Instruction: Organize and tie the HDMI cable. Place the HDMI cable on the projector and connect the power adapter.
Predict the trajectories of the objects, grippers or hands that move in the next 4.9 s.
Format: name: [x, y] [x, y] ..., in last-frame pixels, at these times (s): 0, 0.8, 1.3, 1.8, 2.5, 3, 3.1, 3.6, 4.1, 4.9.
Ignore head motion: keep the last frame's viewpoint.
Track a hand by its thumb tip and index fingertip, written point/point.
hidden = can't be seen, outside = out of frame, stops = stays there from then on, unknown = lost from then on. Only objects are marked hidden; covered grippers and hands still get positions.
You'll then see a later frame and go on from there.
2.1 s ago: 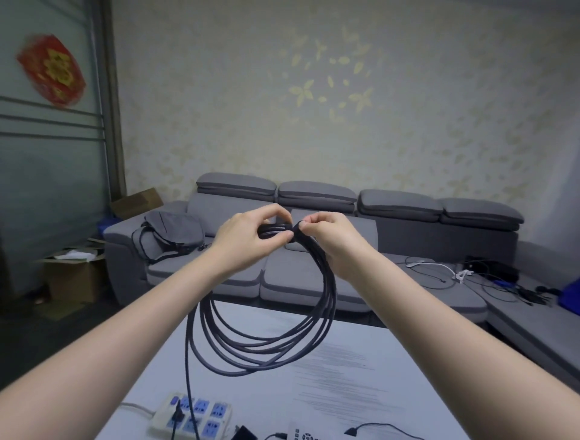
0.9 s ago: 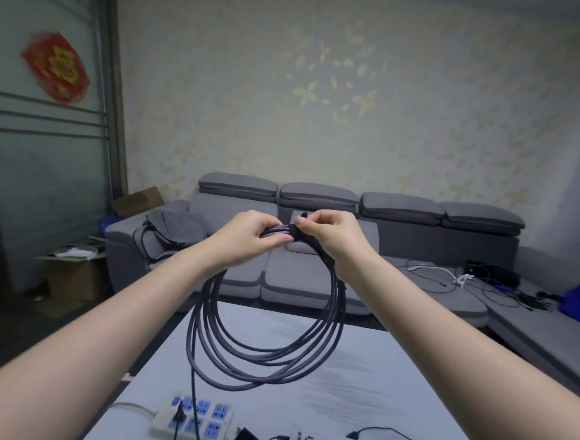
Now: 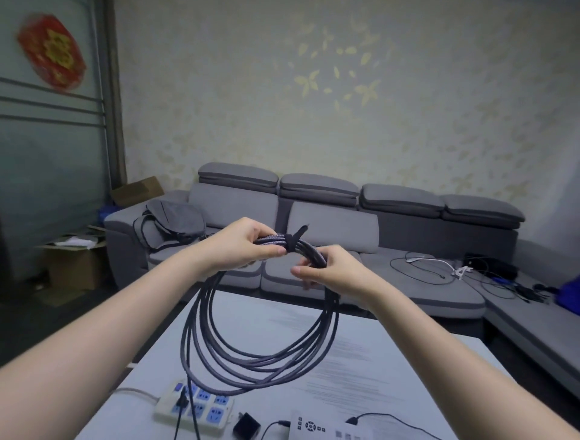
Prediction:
coiled dark gray cable with straps: [261, 314] [297, 284] [295, 321] [310, 356] [299, 419] [293, 426] [296, 427] [297, 424] stops
left hand: [287, 249]/[283, 255] [256, 282]/[250, 293] [255, 294]/[253, 298] [284, 338]/[272, 355] [212, 394]/[215, 396] [243, 391]/[247, 391] [246, 390]/[252, 391] [240, 389]/[247, 388] [224, 411]/[233, 404] [230, 409]/[237, 408]
right hand: [290, 269]/[294, 273] [336, 240]/[333, 251] [334, 313]/[346, 336] [347, 351]/[352, 367] [326, 412]/[330, 426] [261, 411]/[259, 419] [245, 423]/[236, 427] [241, 416]/[243, 423] [248, 390]/[243, 394] [256, 394]/[253, 391]

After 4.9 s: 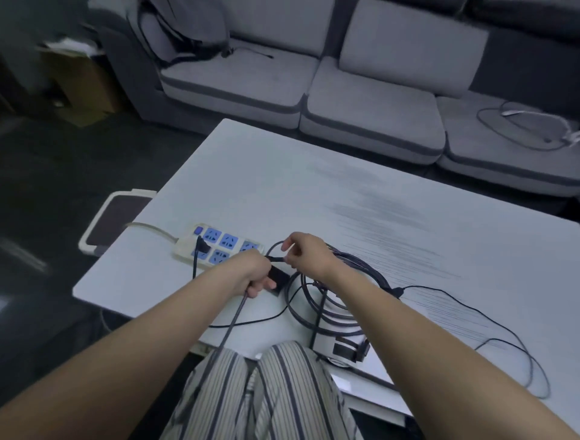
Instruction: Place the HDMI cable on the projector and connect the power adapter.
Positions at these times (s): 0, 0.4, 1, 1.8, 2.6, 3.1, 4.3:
coiled dark gray cable with straps: [337, 293] [336, 291] [342, 284] [335, 266] [358, 172] [386, 31] hidden
left hand: [256, 269]/[265, 269] [291, 267]/[287, 271] [318, 279]/[310, 271] [322, 254]/[337, 245] [468, 106]/[462, 106] outside unknown
right hand: [290, 256]/[286, 252] [304, 249]/[305, 252] [308, 265]/[307, 264] [338, 236]/[339, 237] [403, 120]/[391, 117] outside/[511, 3] unknown

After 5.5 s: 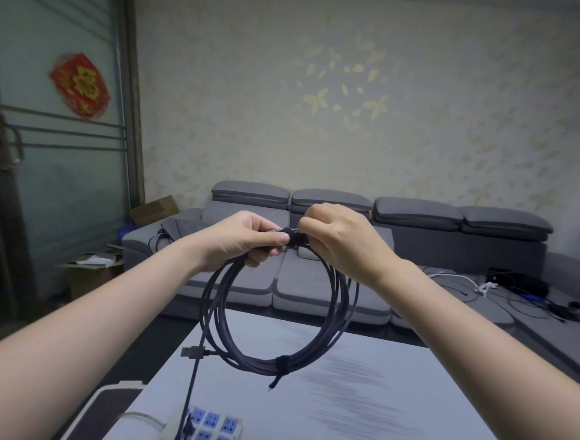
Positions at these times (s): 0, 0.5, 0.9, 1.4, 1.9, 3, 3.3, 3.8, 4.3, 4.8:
coiled dark gray cable with straps: [278, 303] [272, 297] [271, 295] [274, 306] [273, 309] [299, 324] [312, 312] [316, 314] [332, 339] [315, 340]
left hand: [290, 240]/[285, 254] [280, 241]/[285, 248] [291, 226]/[281, 247] [294, 229]/[287, 257] [283, 258]/[287, 265] [297, 244]/[300, 242] [288, 264]/[287, 271] [298, 272]/[293, 279] [297, 310]/[298, 301] [283, 321]/[288, 323]
right hand: [317, 228]/[314, 232] [314, 230]/[315, 236] [321, 218]/[322, 224] [299, 234]/[300, 241] [293, 255]/[298, 203] [295, 265]/[303, 266] [312, 249]/[312, 258] [312, 248]/[308, 256] [320, 268]/[320, 280] [377, 331]/[370, 333]

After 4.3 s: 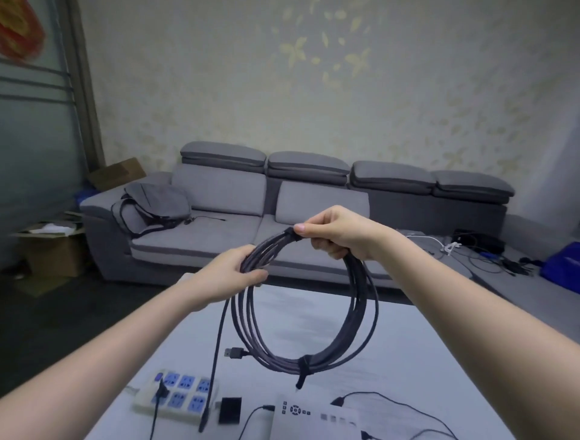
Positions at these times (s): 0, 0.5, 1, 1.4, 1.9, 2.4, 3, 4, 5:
coiled dark gray cable with straps: [304, 302] [288, 302] [282, 335] [281, 353] [286, 368] [294, 375] [326, 376] [335, 378] [345, 382]
left hand: [267, 274]/[268, 265] [255, 286]/[260, 287] [254, 331]/[256, 330] [260, 354]/[261, 351] [262, 375]/[260, 374] [289, 410]/[270, 394] [346, 428]/[340, 405] [343, 434]/[327, 400] [344, 436]/[336, 401]
right hand: [292, 229]/[292, 241] [351, 292]/[343, 293] [298, 389]/[298, 385] [313, 384]/[314, 386] [323, 384]/[320, 384] [344, 399]/[339, 404] [365, 416]/[364, 413] [358, 414]/[359, 414] [358, 417]/[364, 422]

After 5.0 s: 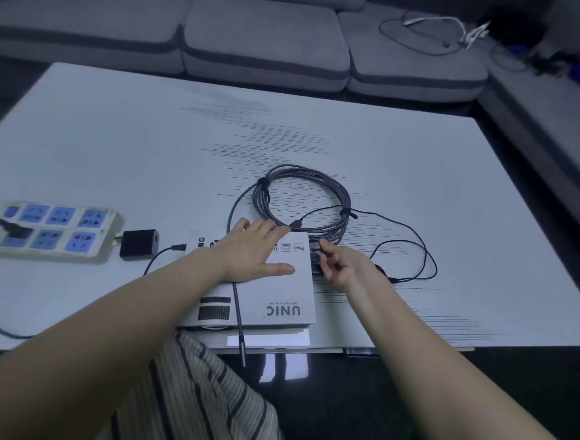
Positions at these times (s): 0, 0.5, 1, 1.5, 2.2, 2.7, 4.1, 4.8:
coiled dark gray cable with straps: [302, 203] [301, 204] [301, 205] [301, 206] [299, 210] [287, 228] [252, 204] [243, 211]
black power adapter: [139, 244] [139, 244] [139, 244] [139, 244] [139, 244] [139, 244] [145, 245] [64, 212]
left hand: [293, 266]/[289, 225] [293, 267]/[289, 226] [293, 268]/[289, 225] [293, 268]/[288, 227] [221, 294]/[219, 275] [221, 276]/[221, 265] [127, 250]/[146, 225] [83, 231]/[53, 189]
right hand: [316, 241]/[323, 246] [316, 243]/[322, 249] [312, 247]/[318, 249] [308, 246]/[316, 252] [302, 258]/[301, 267] [219, 271]/[224, 266] [104, 186]/[98, 182] [91, 196]/[89, 200]

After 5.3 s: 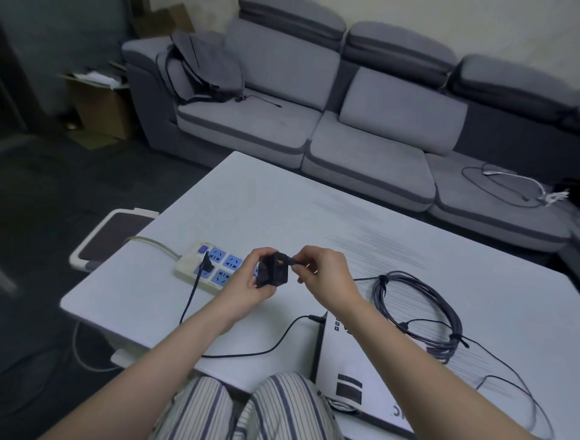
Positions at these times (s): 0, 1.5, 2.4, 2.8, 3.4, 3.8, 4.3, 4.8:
black power adapter: [273, 269] [249, 265] [243, 269] [245, 272] [244, 269] [245, 276] [247, 273] [244, 277]
left hand: [273, 286]/[279, 252] [255, 262]/[249, 270] [245, 264]/[238, 265] [251, 265]/[240, 258] [248, 271]/[239, 266] [248, 275]/[239, 267] [245, 279]/[244, 274] [246, 283]/[234, 272]
right hand: [298, 265]/[292, 267] [271, 322]/[251, 294] [269, 314]/[260, 287] [267, 312]/[259, 289] [268, 314]/[261, 286] [265, 312]/[260, 298] [278, 314]/[260, 291] [275, 309]/[257, 293]

